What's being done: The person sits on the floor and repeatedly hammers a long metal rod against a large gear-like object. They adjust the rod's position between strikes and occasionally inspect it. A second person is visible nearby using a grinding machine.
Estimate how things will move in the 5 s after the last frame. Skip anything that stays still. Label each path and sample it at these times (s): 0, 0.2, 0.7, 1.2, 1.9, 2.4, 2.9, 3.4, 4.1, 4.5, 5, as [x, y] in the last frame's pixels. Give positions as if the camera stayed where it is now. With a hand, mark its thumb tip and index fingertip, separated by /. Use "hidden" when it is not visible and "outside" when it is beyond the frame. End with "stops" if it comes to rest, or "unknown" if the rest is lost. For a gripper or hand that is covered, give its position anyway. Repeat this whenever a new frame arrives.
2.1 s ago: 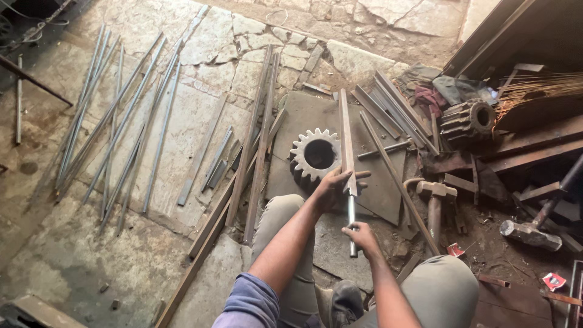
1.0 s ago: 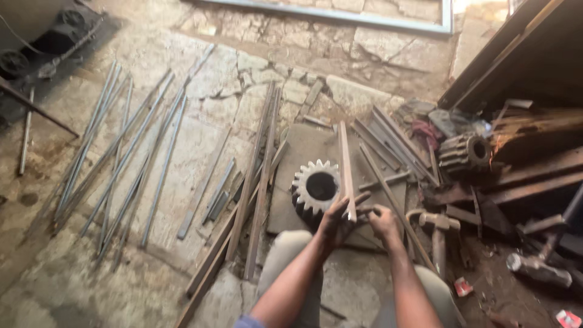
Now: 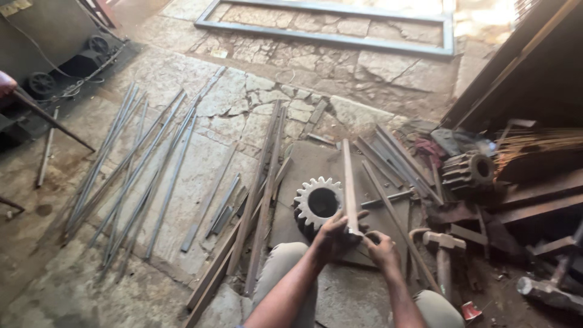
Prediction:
rusty angle iron bar: [350, 187] [348, 188] [351, 189] [351, 195] [352, 193] [356, 193] [350, 194] [349, 189] [347, 172] [348, 168] [325, 189]
small steel-handled hammer: [369, 238] [368, 243] [375, 249] [386, 272] [386, 272] [386, 272] [386, 272] [381, 268] [371, 266] [358, 270] [365, 254]
left hand: [345, 216]/[355, 207] [341, 215]/[353, 206] [345, 219]/[357, 209] [346, 225]/[357, 212] [349, 226]/[360, 213] [352, 225]/[363, 213] [346, 224]/[357, 213] [349, 222]/[358, 205] [349, 198]/[361, 186] [352, 190]/[364, 184] [315, 223]/[320, 214]
right hand: [364, 237]/[367, 233] [365, 241]/[368, 235] [370, 244]/[377, 236] [420, 219]/[476, 175] [387, 221]/[443, 195] [432, 235]/[481, 200] [377, 226]/[443, 187] [376, 253]/[384, 256] [362, 291]/[374, 278] [346, 280]/[352, 268] [362, 270]/[352, 272]

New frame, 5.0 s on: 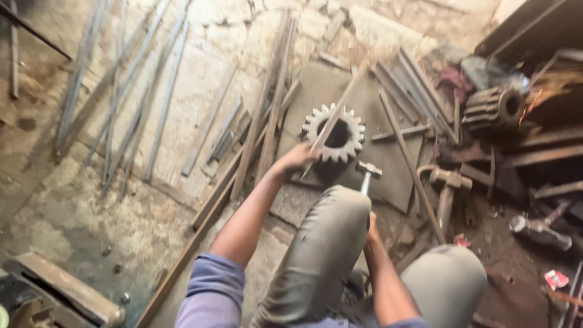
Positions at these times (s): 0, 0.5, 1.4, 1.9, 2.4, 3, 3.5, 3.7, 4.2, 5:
rusty angle iron bar: [333, 118] [335, 112] [333, 122] [334, 120] [346, 90] [337, 126] [331, 131] [329, 138] [328, 137] [365, 121]
small steel-handled hammer: [366, 187] [378, 173] [368, 192] [366, 198] [404, 141] [397, 115] [395, 107] [395, 103] [362, 164] [391, 151]
left hand: [320, 154]/[325, 145] [298, 170]/[297, 152] [296, 177]/[292, 169] [295, 180]/[286, 175] [310, 166]/[301, 144] [312, 174]/[305, 162] [290, 198]/[285, 185] [288, 209]/[281, 197] [296, 208]/[290, 202] [362, 130]/[389, 131]
right hand: [361, 202]/[351, 203] [365, 193]/[368, 190] [358, 198]/[359, 203] [358, 202]/[358, 206] [394, 175]/[390, 182] [398, 144]/[398, 153] [424, 69]/[424, 79] [389, 110]/[395, 121] [365, 189]/[372, 197] [365, 207]/[366, 212]

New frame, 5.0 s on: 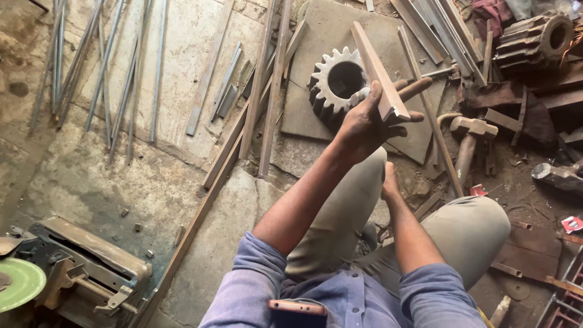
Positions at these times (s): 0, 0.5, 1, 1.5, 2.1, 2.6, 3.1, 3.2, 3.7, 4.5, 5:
rusty angle iron bar: [377, 70] [334, 100] [337, 72] [326, 80] [364, 52] [356, 49] [331, 79] [335, 80] [336, 85] [318, 128] [273, 87]
small steel-handled hammer: [405, 104] [432, 91] [437, 38] [365, 120] [366, 130] [366, 139] [490, 84] [477, 63] [389, 51] [391, 116] [393, 161]
left hand: [374, 82]/[406, 80] [327, 123]/[339, 126] [310, 153]/[301, 150] [318, 118]/[324, 126] [363, 81]/[380, 71] [350, 72]/[368, 77] [319, 148]/[308, 126] [315, 149]/[311, 126] [311, 167]/[310, 144] [293, 207]/[290, 186] [269, 155]/[254, 131]
right hand: [373, 164]/[374, 169] [431, 129]/[418, 147] [400, 86]/[394, 90] [369, 163]/[372, 162] [368, 170]/[369, 172] [373, 165]/[370, 169] [503, 102]/[463, 100] [489, 78]/[450, 71] [405, 92]/[394, 111] [386, 145]/[384, 161] [381, 173]/[397, 172]

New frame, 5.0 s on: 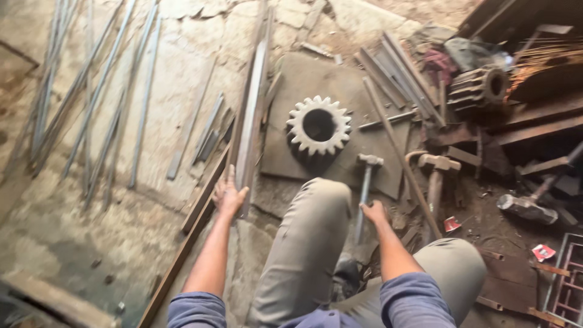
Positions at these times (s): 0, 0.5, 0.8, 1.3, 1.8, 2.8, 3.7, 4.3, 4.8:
rusty angle iron bar: [402, 157] [387, 131] [388, 131] [387, 133] [372, 138] [356, 134] [342, 125] [324, 118] [327, 117]
small steel-handled hammer: [365, 190] [362, 196] [362, 196] [362, 196] [362, 196] [362, 196] [362, 181] [380, 168] [493, 90]
left hand: [246, 190]/[230, 167] [246, 202]/[229, 184] [240, 203]/[221, 188] [261, 174]/[242, 160] [338, 195]/[329, 165] [359, 159]/[372, 157] [337, 145]/[355, 135] [292, 179]/[284, 171] [305, 159]/[294, 160]
right hand: [356, 201]/[372, 199] [396, 172]/[421, 168] [393, 184]/[415, 176] [390, 177]/[398, 173] [372, 152]/[363, 158] [378, 169]/[369, 170] [343, 200]/[338, 198] [368, 179]/[363, 176] [464, 108]/[455, 95]

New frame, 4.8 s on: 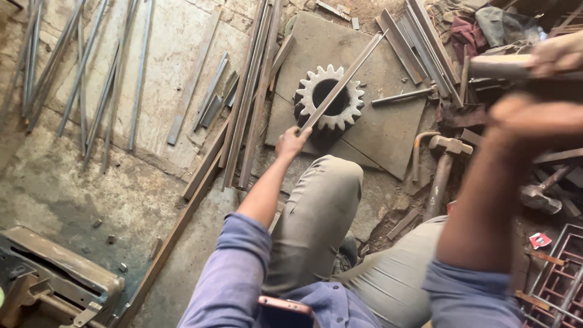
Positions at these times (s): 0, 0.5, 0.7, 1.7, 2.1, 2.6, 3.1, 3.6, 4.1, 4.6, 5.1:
rusty angle iron bar: [339, 86] [313, 111] [309, 113] outside [327, 84] [325, 88] [363, 69] [354, 68] [348, 65] [316, 99] [309, 122]
small steel-handled hammer: [528, 66] [452, 63] [503, 28] [363, 142] [361, 138] [359, 138] [358, 147] [357, 154] [355, 147] [476, 111] [356, 110]
left hand: [311, 130]/[299, 129] [288, 155]/[276, 154] [281, 161]/[271, 161] [306, 28]/[314, 32] [303, 154]/[296, 145] [319, 107]/[332, 118] [365, 99]/[395, 90] [350, 96]/[388, 109] [329, 87]/[362, 101] [283, 177]/[280, 162] [280, 193]/[281, 187]
right hand: [491, 84]/[484, 70] [442, 83]/[426, 90] [457, 46]/[443, 46] [363, 162]/[364, 168] [358, 168]/[361, 174] [356, 170]/[356, 166] [352, 171]/[354, 168] [350, 178]/[354, 175] [355, 178]/[354, 181] [451, 131]/[431, 147] [382, 116]/[381, 130]

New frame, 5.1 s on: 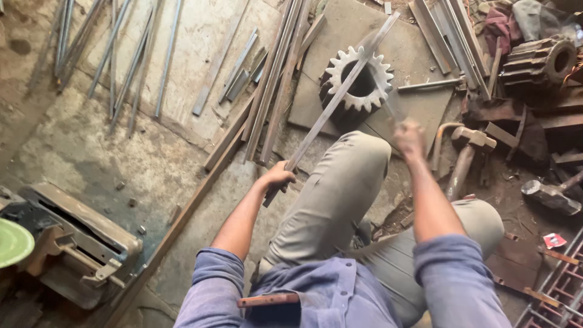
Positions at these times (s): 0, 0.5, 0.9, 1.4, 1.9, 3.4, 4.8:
rusty angle iron bar: [330, 109] [315, 131] [315, 138] [366, 82] [402, 67] [347, 67] [363, 67]
small steel-handled hammer: [386, 96] [560, 11] [392, 92] [371, 117] [366, 91] [375, 129] [421, 141]
left hand: [294, 179]/[296, 172] [276, 201]/[278, 195] [281, 201]/[281, 194] [359, 107]/[372, 114] [406, 99]/[427, 83] [315, 137]/[306, 120] outside
right hand: [406, 107]/[403, 122] [522, 27]/[486, 37] [386, 133]/[384, 147] [375, 171]/[375, 171] [370, 170]/[375, 171] [363, 167]/[367, 170] [408, 129]/[416, 126]

